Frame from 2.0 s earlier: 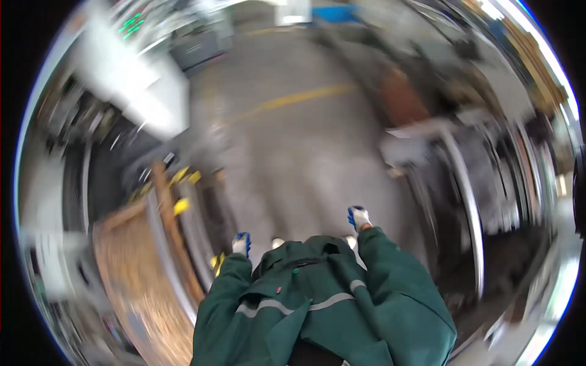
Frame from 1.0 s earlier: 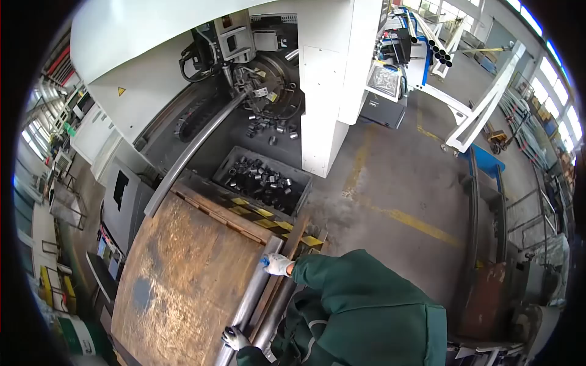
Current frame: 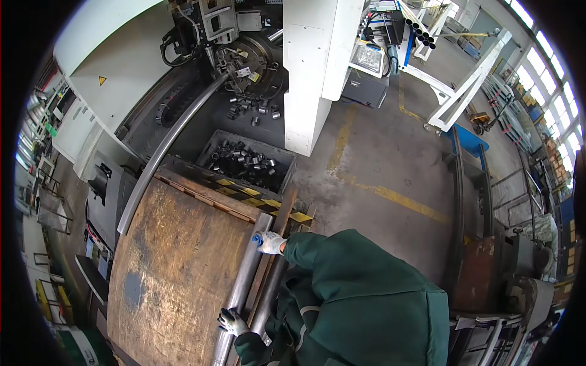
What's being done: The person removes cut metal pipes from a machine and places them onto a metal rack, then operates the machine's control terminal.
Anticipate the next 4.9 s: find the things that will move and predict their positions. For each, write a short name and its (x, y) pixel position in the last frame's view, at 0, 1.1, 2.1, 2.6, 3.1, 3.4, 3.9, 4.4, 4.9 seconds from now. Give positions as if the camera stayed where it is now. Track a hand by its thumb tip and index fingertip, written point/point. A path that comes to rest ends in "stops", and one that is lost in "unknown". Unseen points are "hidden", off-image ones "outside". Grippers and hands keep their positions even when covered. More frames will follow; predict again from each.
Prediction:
shiny cut steel pipe: (163, 148) (163, 148) (163, 148) (163, 148) (131, 173) (133, 166) (139, 168) (141, 279) outside
left hand: (232, 310)/(222, 311) (231, 311)/(222, 310) (216, 312)/(218, 314) (211, 308)/(214, 313) (212, 308)/(212, 312) (211, 306)/(213, 310) (211, 307)/(214, 311) (199, 311)/(188, 318) outside
right hand: (259, 248)/(257, 238) (257, 248)/(255, 239) (227, 228)/(225, 226) (180, 175)/(182, 175) (149, 156)/(147, 160) (152, 154)/(150, 159) (154, 158)/(154, 161) (160, 253)/(157, 259) outside

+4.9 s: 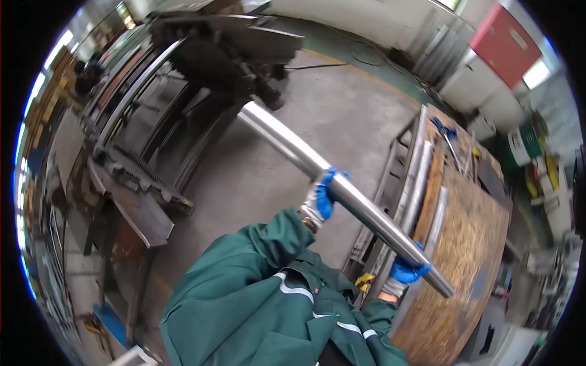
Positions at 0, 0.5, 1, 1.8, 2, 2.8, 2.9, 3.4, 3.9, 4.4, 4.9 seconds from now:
shiny cut steel pipe: (348, 195) (217, 130) (202, 104) (164, 113) stops
left hand: (332, 175)/(337, 173) (181, 155)/(190, 152) (167, 154)/(173, 152) (243, 257)/(244, 259) (272, 277)/(275, 280) (398, 303)/(400, 306) (405, 305)/(408, 307) (414, 316)/(421, 312) (419, 310)/(422, 307) stops
right hand: (429, 266)/(421, 245) (289, 92)/(278, 94) (233, 79)/(231, 81) (176, 166)/(177, 168) (180, 225)/(175, 224) outside outside outside outside outside outside

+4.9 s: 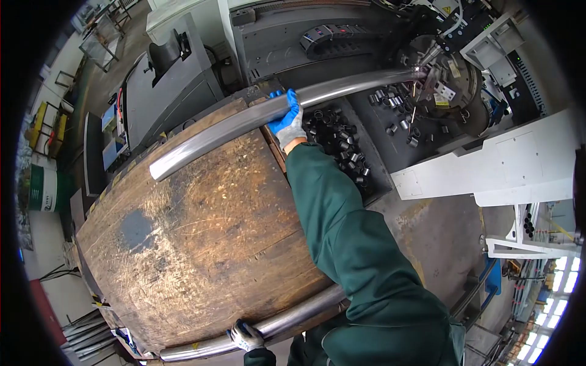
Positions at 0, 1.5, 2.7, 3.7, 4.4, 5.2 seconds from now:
shiny cut steel pipe: (284, 104) outside outside outside outside outside
left hand: (244, 324)/(239, 322) outside outside outside outside outside
right hand: (292, 91)/(286, 92) outside outside outside outside outside

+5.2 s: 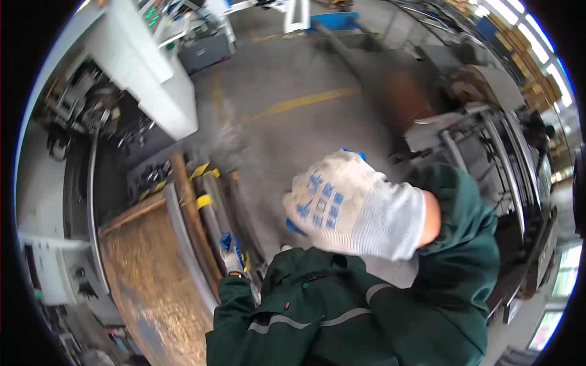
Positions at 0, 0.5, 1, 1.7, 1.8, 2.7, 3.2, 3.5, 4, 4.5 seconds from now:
shiny cut steel pipe: (92, 210) (92, 210) (92, 210) (92, 210) (92, 210) (74, 244) (69, 233) (70, 234) (89, 260) (189, 350)
left hand: (236, 238)/(232, 234) (207, 306)/(201, 306) (182, 290)/(179, 293) (190, 295)/(189, 300) (190, 296)/(191, 301) (186, 297)/(188, 301) (187, 297)/(190, 300) (187, 297)/(190, 300) (181, 296)/(182, 303) (221, 357)/(221, 355)
right hand: (306, 227)/(311, 209) (151, 318)/(146, 312) (99, 266)/(98, 263) (136, 258)/(137, 255) (135, 249)/(138, 247) (87, 224)/(88, 229) (87, 221)/(89, 225) (87, 222)/(89, 226) (104, 245)/(107, 250) (157, 291)/(169, 301)

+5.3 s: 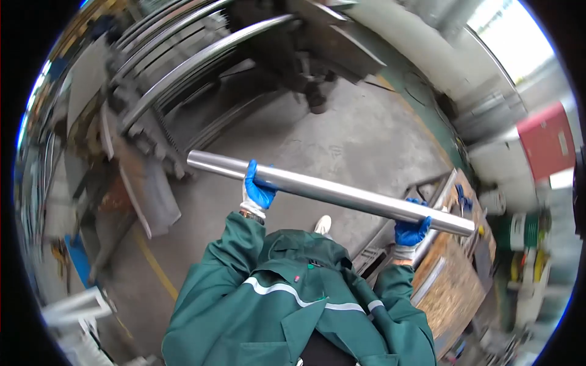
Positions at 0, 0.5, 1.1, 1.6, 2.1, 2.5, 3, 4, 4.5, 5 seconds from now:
shiny cut steel pipe: (330, 192) (296, 120) (269, 129) (212, 61) stops
left hand: (253, 163)/(264, 163) (204, 141)/(215, 135) (200, 151)/(204, 151) (213, 172)/(214, 174) (256, 285)/(259, 280) (341, 348)/(342, 352) (380, 349)/(386, 351) (384, 353)/(388, 350) (384, 354)/(388, 350) outside/(397, 364)
right hand: (430, 220)/(421, 204) (397, 78)/(381, 65) (325, 75)/(318, 77) (315, 98)/(306, 99) (253, 162)/(250, 164) (273, 338)/(274, 339) outside outside outside outside

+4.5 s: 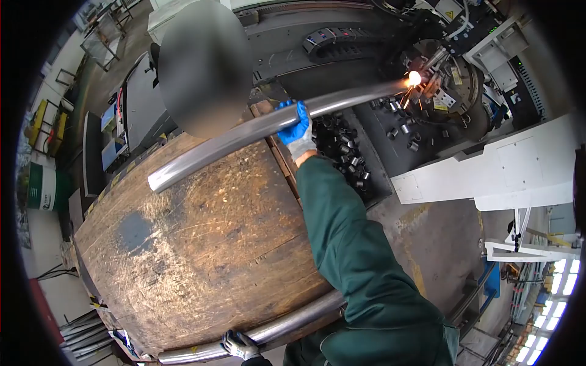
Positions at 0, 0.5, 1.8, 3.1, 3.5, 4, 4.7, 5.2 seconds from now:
shiny cut steel pipe: (279, 120) (255, 265) outside outside outside outside outside outside
left hand: (238, 334)/(230, 332) (238, 346)/(222, 340) outside outside outside outside outside outside
right hand: (304, 104)/(294, 103) (250, 284)/(245, 262) outside outside outside outside outside outside

